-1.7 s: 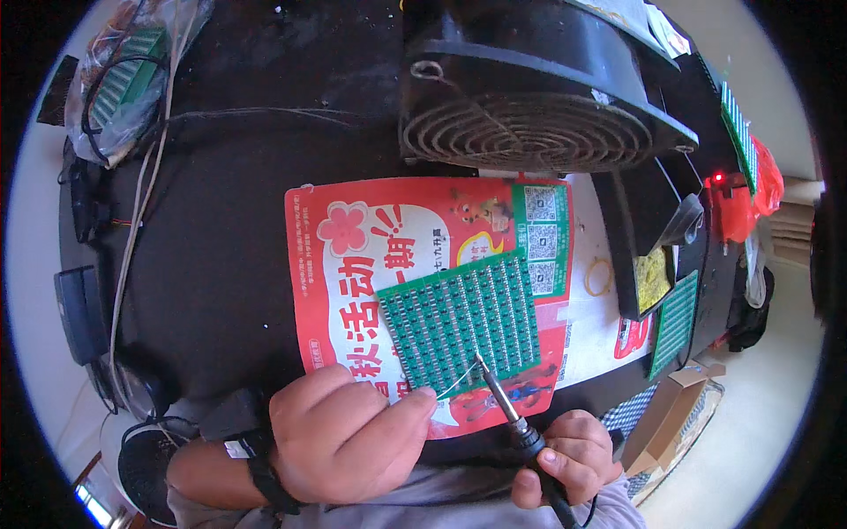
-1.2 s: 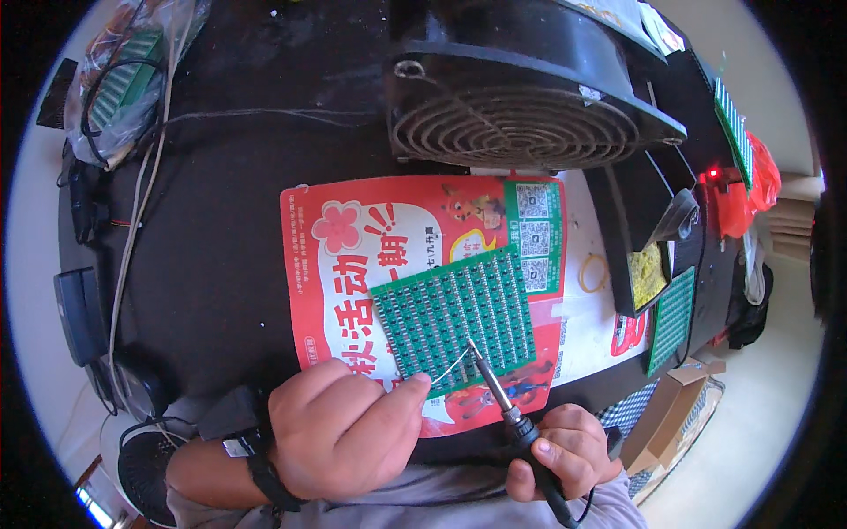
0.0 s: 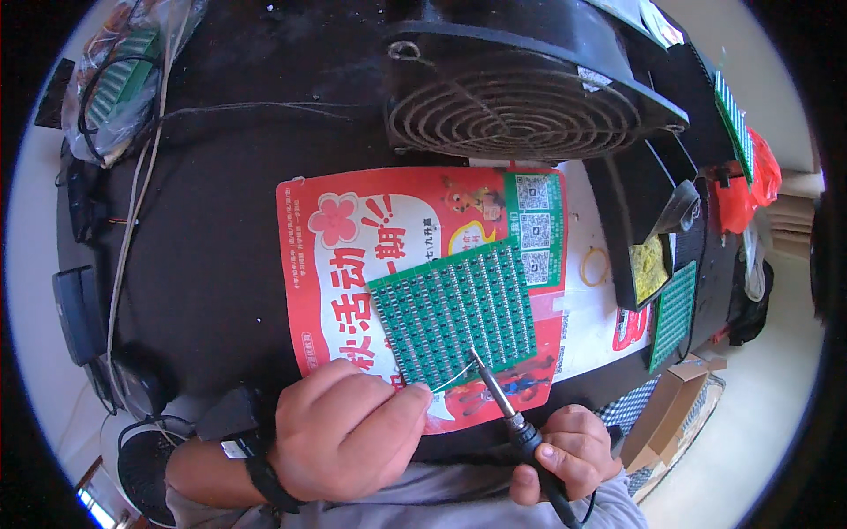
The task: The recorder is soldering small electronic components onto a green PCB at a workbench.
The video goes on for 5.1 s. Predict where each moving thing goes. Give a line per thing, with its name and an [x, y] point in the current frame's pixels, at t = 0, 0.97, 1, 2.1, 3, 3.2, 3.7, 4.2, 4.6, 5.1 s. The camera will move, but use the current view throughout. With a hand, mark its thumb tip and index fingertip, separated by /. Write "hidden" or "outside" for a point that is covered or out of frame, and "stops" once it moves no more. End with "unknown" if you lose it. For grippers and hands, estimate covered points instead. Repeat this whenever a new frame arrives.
black-handled soldering iron: [525, 436] [526, 437] [527, 439] [530, 446] [534, 450] [529, 440] [528, 439] [535, 446] [537, 448] [546, 446]
right hand: [521, 465]/[549, 452] [518, 462]/[545, 452] [519, 463]/[545, 452] [523, 471]/[549, 459] [528, 474]/[553, 460] [520, 463]/[548, 452] [517, 465]/[542, 452] [529, 477]/[554, 460] [527, 475]/[554, 453] [548, 478]/[568, 451]

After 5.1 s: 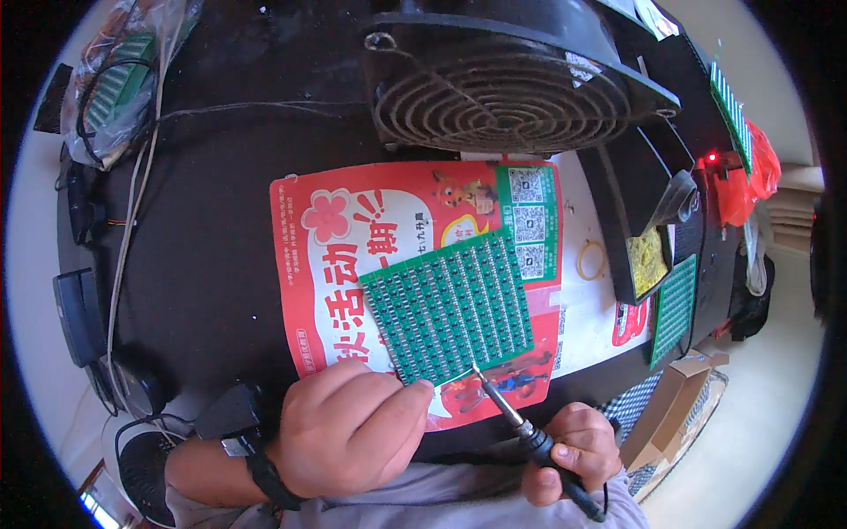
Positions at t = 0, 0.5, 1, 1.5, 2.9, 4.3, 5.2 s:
black-handled soldering iron: [541, 444] [561, 429] [560, 427] [591, 416] [628, 174] stops
thin silver solder wire: [447, 381] [450, 382] [451, 381] [426, 392] [318, 320] [286, 308] hidden
left hand: [413, 400]/[420, 393] [413, 401]/[423, 390] [407, 405]/[423, 387] [400, 390]/[396, 392] [309, 298]/[305, 293] [274, 305]/[269, 300] [269, 275]/[265, 272]
right hand: [545, 476]/[565, 449] [588, 448]/[592, 426] [589, 445]/[593, 422] [633, 422]/[624, 403] outside outside [423, 493]/[425, 487]

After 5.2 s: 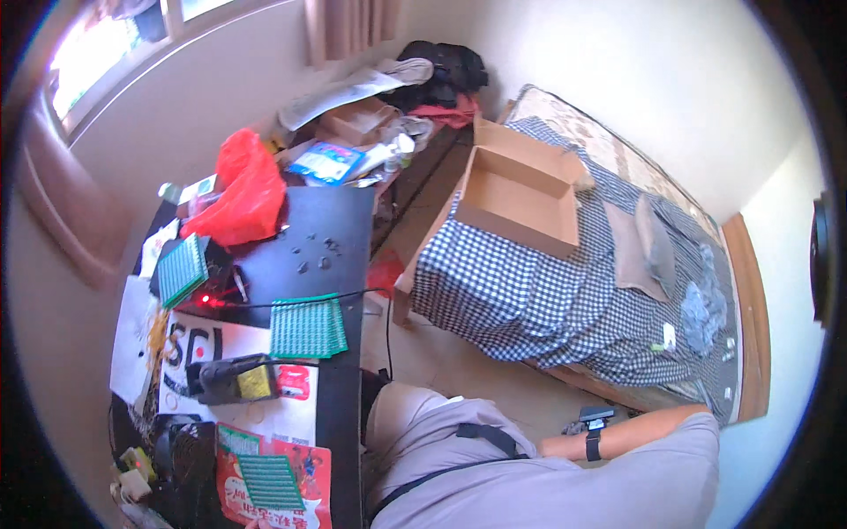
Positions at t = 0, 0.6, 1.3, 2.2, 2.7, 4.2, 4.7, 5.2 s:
thin silver solder wire: hidden hidden hidden hidden [273, 510] hidden [240, 521] [262, 511]
left hand: outside outside outside [257, 509]/[257, 510] [272, 512]/[270, 513] unknown
right hand: [542, 472]/[543, 465] [515, 431]/[515, 422] [475, 407]/[481, 413] [508, 413]/[506, 409] outside [438, 408]/[427, 452] [254, 360]/[246, 341] [296, 464]/[269, 419]

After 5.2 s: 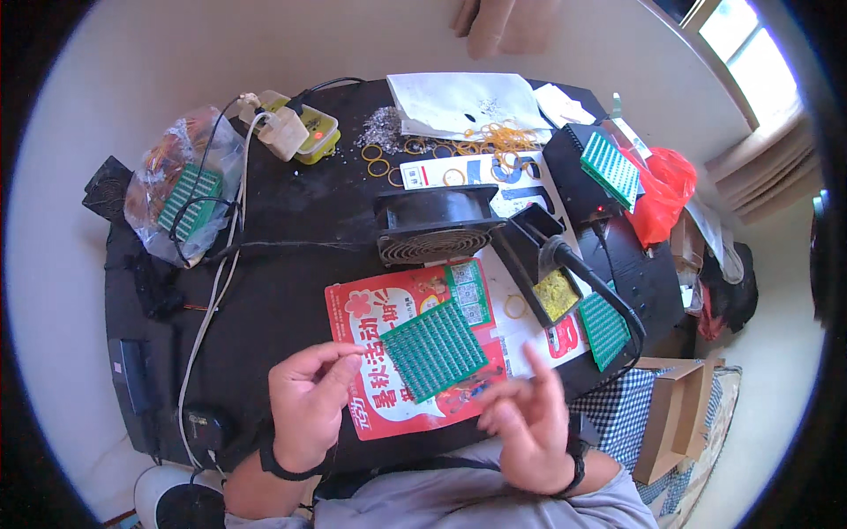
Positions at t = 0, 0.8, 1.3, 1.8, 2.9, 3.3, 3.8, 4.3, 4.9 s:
black-handled soldering iron: [572, 259] [603, 307] [590, 306] [482, 364] [462, 370] [462, 372] [455, 370] [465, 384] [463, 380]
thin silver solder wire: [377, 349] [386, 349] [384, 353] [383, 364] [391, 361] [393, 361] [399, 362] stops
left hand: [355, 361]/[359, 356] [354, 363]/[359, 351] [361, 363]/[357, 359] [370, 373]/[367, 366] [379, 375]/[374, 366] [383, 376]/[376, 366] [389, 378]/[385, 366] stops
right hand: [512, 389]/[537, 334] [603, 321]/[614, 304] [585, 322]/[603, 305] [484, 386]/[499, 355] [473, 401]/[472, 375] [474, 401]/[472, 373] [464, 400]/[457, 368] [478, 413]/[474, 382] [476, 412]/[474, 378]

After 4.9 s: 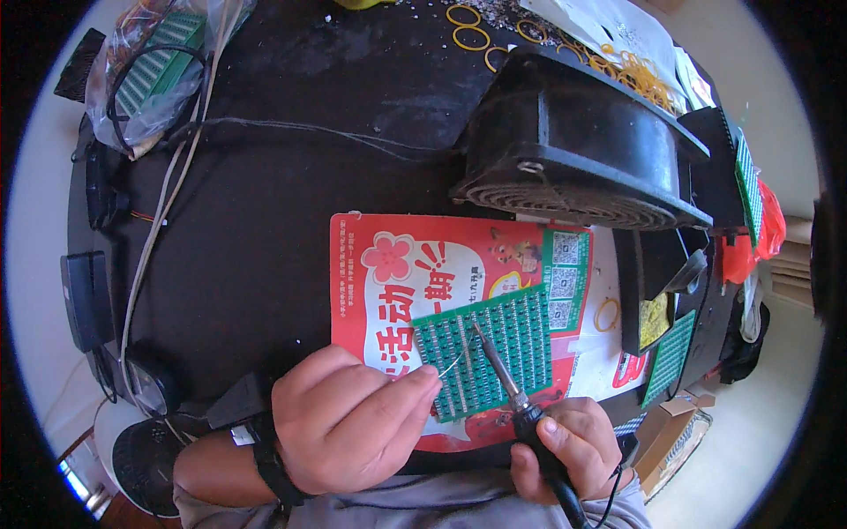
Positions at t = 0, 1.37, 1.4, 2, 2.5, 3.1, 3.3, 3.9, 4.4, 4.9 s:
black-handled soldering iron: [527, 417] [525, 424] [525, 425] [526, 433] [522, 434] [522, 434] [521, 430] [526, 438] stops
thin silver solder wire: [450, 368] [449, 369] [449, 369] [455, 369] [451, 375] [437, 421] [434, 416] [439, 395] [444, 399] [449, 394]
left hand: [421, 388]/[427, 379] [421, 386]/[430, 382] [421, 385]/[430, 381] [418, 391]/[433, 384] [410, 393]/[430, 385] [405, 427]/[408, 414] [387, 426]/[393, 410] [405, 410]/[408, 405] [408, 415]/[408, 406] [413, 411]/[417, 404]
right hand: [519, 446]/[547, 424] [512, 448]/[543, 426] [513, 449]/[543, 426] [513, 453]/[542, 435] [513, 451]/[540, 437] [514, 450]/[541, 436] [513, 448]/[540, 434] [517, 454]/[542, 441] stops

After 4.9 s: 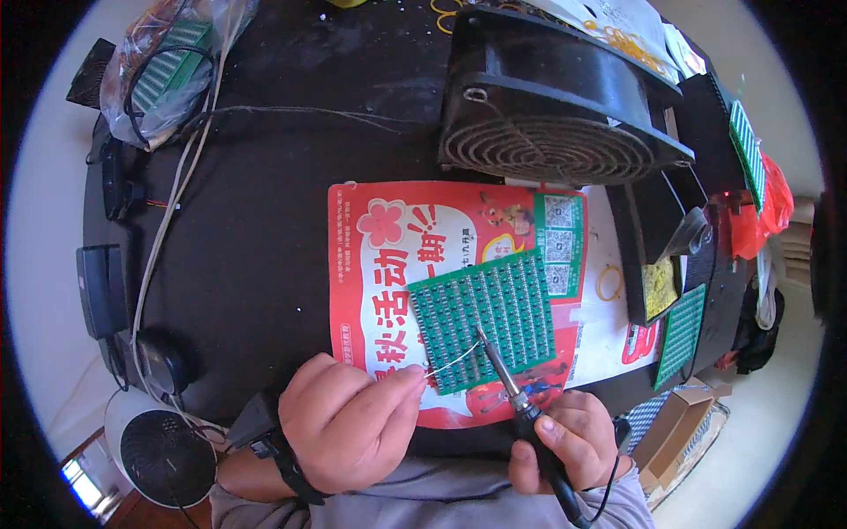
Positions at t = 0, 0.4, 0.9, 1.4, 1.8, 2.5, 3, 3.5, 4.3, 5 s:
black-handled soldering iron: [527, 417] [530, 420] [526, 423] [526, 425] [525, 427] [527, 433] [525, 429] [526, 434] [527, 437] [531, 442]
thin silver solder wire: [446, 366] [448, 369] [446, 369] [450, 369] [452, 374] [456, 376] [455, 374] [459, 379] [457, 384] [459, 386]
left hand: [411, 385]/[412, 376] [413, 391]/[422, 385] [410, 389]/[422, 383] [413, 391]/[424, 386] [415, 395]/[430, 385] [416, 395]/[428, 386] [418, 394]/[429, 383] [422, 398]/[435, 385] [427, 399]/[429, 401] [430, 399]/[432, 401]
right hand: [520, 439]/[544, 422] [522, 442]/[545, 424] [517, 442]/[542, 426] [521, 444]/[543, 431] [518, 445]/[540, 434] [519, 450]/[540, 441] [518, 447]/[538, 439] [518, 453]/[541, 445] [516, 455]/[539, 449] [522, 459]/[544, 451]

